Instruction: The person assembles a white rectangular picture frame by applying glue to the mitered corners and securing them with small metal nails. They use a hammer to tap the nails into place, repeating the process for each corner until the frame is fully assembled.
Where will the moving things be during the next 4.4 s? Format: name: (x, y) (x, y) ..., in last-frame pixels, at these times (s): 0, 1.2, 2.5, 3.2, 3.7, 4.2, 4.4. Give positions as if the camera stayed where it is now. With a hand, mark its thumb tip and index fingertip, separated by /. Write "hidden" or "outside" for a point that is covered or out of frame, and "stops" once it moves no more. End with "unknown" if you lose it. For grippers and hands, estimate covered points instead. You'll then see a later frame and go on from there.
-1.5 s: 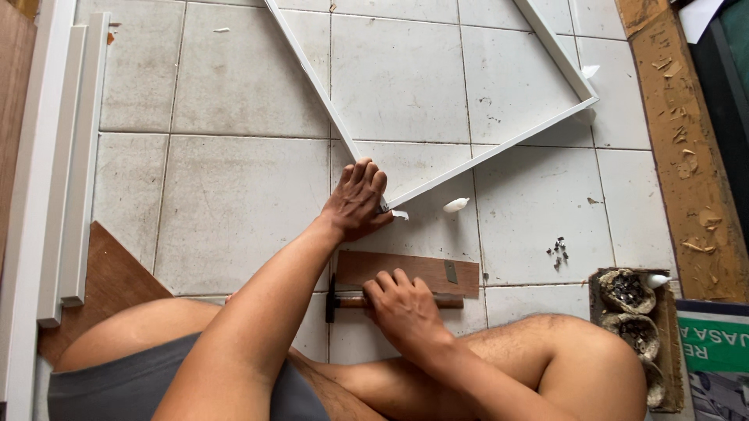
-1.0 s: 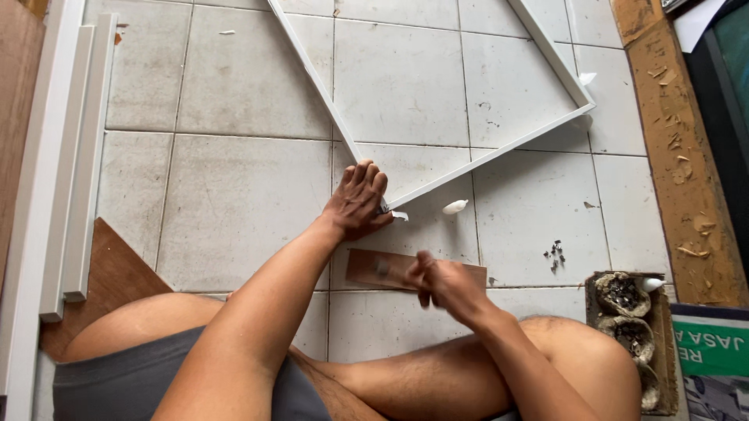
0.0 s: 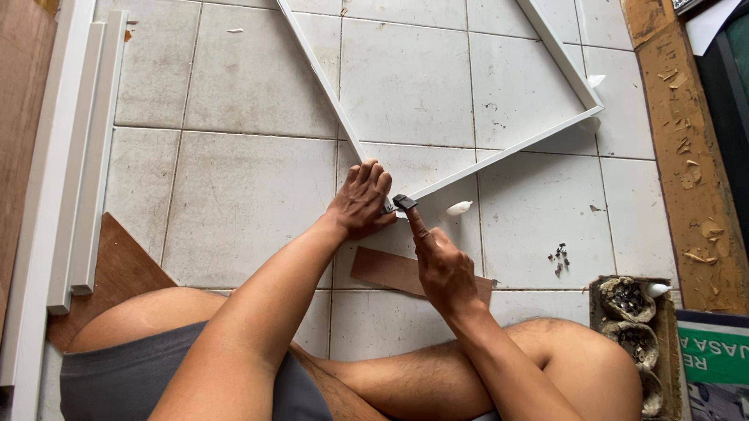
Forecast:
small hammer with wooden handle: (418, 227) (429, 287) (411, 260) (419, 230) (420, 225) (417, 228) (415, 232)
thin brown plywood strip: (412, 274) (412, 274) (408, 241) (414, 250) stops
right hand: (418, 241)/(409, 209) (436, 315)/(440, 290) (418, 275)/(410, 262) (422, 246)/(412, 209) (425, 241)/(416, 204) (419, 245)/(411, 208) (418, 250)/(407, 211)

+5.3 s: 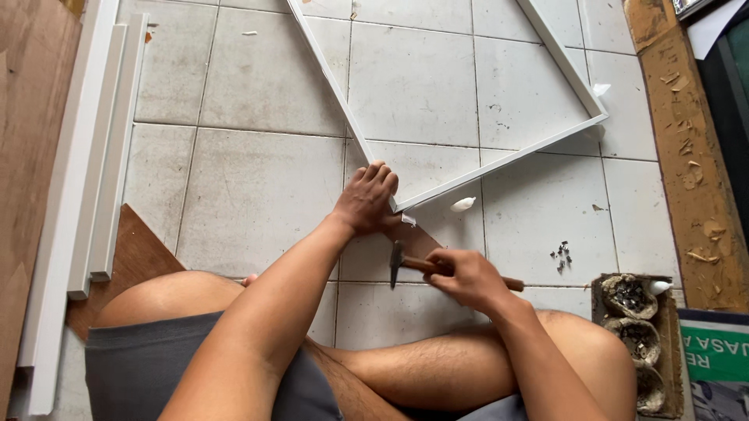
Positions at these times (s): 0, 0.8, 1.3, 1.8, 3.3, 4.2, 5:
small hammer with wooden handle: (433, 269) (416, 290) stops
white rectangular picture frame: (440, 82) (466, 49) (466, 49) (466, 49) (466, 49) (459, 68) (457, 69)
small metal nail: hidden hidden hidden (562, 255) (411, 193) (396, 200) (395, 203)
left hand: (400, 220)/(390, 191) (467, 270)/(452, 259) (529, 302)/(527, 283) (363, 237)/(363, 218) (388, 265)/(381, 226) (389, 262)/(384, 211) (392, 262)/(386, 214)
right hand: (430, 280)/(425, 269) (577, 233)/(569, 241) (567, 251)/(569, 244) (553, 242)/(564, 248) (413, 193)/(407, 186) (397, 204)/(396, 171) (403, 203)/(409, 165)

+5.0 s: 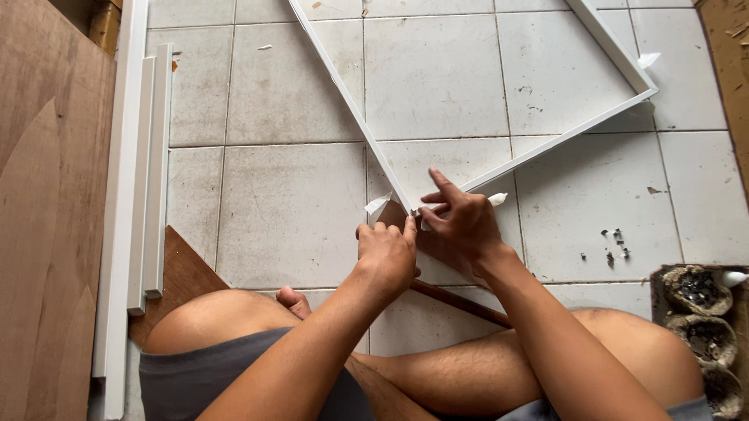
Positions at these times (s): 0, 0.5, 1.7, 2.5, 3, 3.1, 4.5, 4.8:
small hammer with wooden handle: (445, 297) (444, 284) (443, 230) (442, 230) (434, 238) (436, 235) (451, 282) (450, 289)
white rectangular picture frame: (463, 72) (460, 79) (455, 77) (453, 76) (450, 81) (450, 79) (472, 66) (474, 46)
left hand: (418, 270)/(410, 220) (410, 259)/(411, 215) (406, 260)/(408, 217) (402, 259)/(407, 216) (394, 257)/(407, 218) (394, 256)/(406, 216) (411, 255)/(412, 215) (455, 207)/(454, 184)
right hand: (424, 211)/(428, 171) (429, 291)/(433, 278) (446, 243)/(434, 200) (442, 243)/(430, 201) (445, 255)/(421, 213) (445, 252)/(421, 212) (451, 293)/(452, 288) (443, 270)/(444, 271)

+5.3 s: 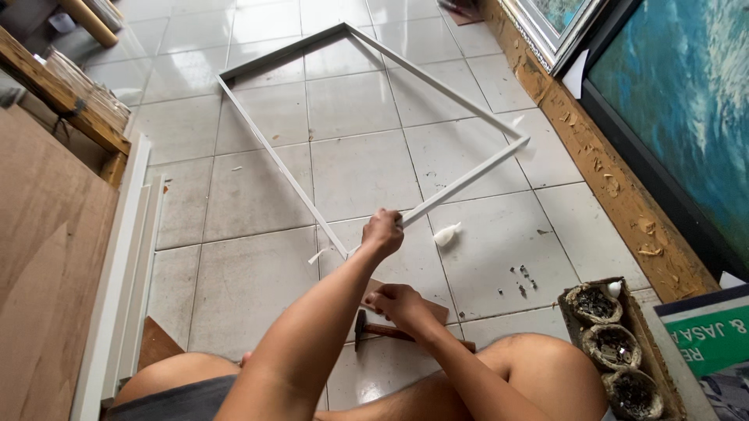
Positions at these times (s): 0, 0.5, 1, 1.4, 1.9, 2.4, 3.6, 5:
white rectangular picture frame: (360, 126) (394, 57) (350, 47) (323, 90) (316, 142) (293, 116) (396, 136) (352, 153)
thin brown plywood strip: (415, 304) (415, 304) (415, 304) (415, 304) (415, 304) (415, 304) (415, 304) (378, 289)
left hand: (399, 229)/(403, 222) (442, 102)/(448, 96) (347, 64)/(359, 33) (313, 211)/(266, 171) (314, 254)/(284, 243) (290, 240)/(260, 223) (232, 227)/(217, 205) (334, 241)/(312, 249)
right hand: (371, 294)/(370, 303) (356, 213)/(328, 230) (345, 163)/(336, 164) (381, 204)/(382, 204) (390, 237)/(396, 230) (360, 218)/(381, 216) (544, 76)/(513, 109) (394, 301)/(390, 278)

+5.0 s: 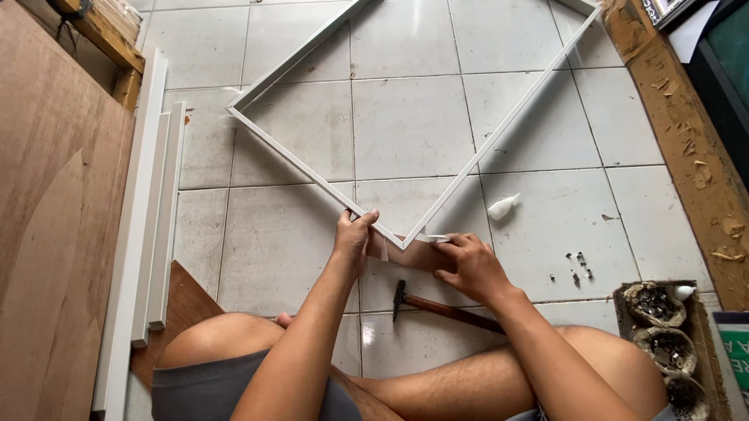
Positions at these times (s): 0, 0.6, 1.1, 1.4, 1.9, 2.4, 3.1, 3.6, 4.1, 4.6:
small hammer with wooden handle: (445, 310) (445, 310) (445, 310) (445, 310) (445, 310) (445, 310) (445, 310) (445, 310) (445, 310) (461, 272)
white rectangular picture frame: (412, 99) (420, 92) (425, 93) (425, 93) (425, 93) (418, 106) (405, 117) (404, 118) (411, 113) (418, 97)
small metal nail: hidden hidden hidden (580, 255) (474, 237) (413, 236) (409, 242) stops
left hand: (384, 204)/(352, 206) (450, 256)/(448, 223) (456, 292)/(467, 266) (416, 287)/(424, 257) (402, 292)/(401, 249) (411, 290)/(406, 248) (419, 296)/(406, 256) (420, 293)/(407, 252) (417, 286)/(405, 248) (403, 291)/(405, 247)
right hand: (439, 274)/(437, 248) (621, 255)/(618, 247) (586, 258)/(587, 258) (583, 261)/(580, 258) (474, 234)/(475, 223) (413, 237)/(416, 229) (415, 238)/(404, 216) (412, 242)/(408, 202) (429, 240)/(429, 216) (448, 273)/(451, 285)

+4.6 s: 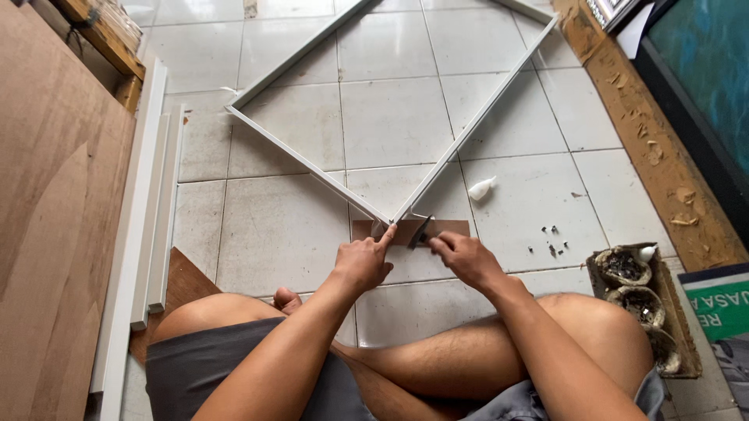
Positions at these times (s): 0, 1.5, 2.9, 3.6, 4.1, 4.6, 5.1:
small hammer with wooden handle: (442, 243) (415, 231) (412, 234) (442, 257) (457, 275) stops
small white glue bottle: (481, 188) (481, 188) (481, 188) (481, 188) (489, 192) (495, 206) (493, 206)
left hand: (390, 267)/(391, 227) (377, 259)/(392, 226) (375, 259)/(390, 228) (375, 255)/(388, 223) (396, 256)/(403, 236) stops
right hand: (429, 240)/(433, 255) (417, 246)/(407, 217) (414, 246)/(401, 218) (436, 269)/(446, 268) (482, 195)/(491, 197) (486, 211)/(498, 209) (545, 237)/(546, 233)

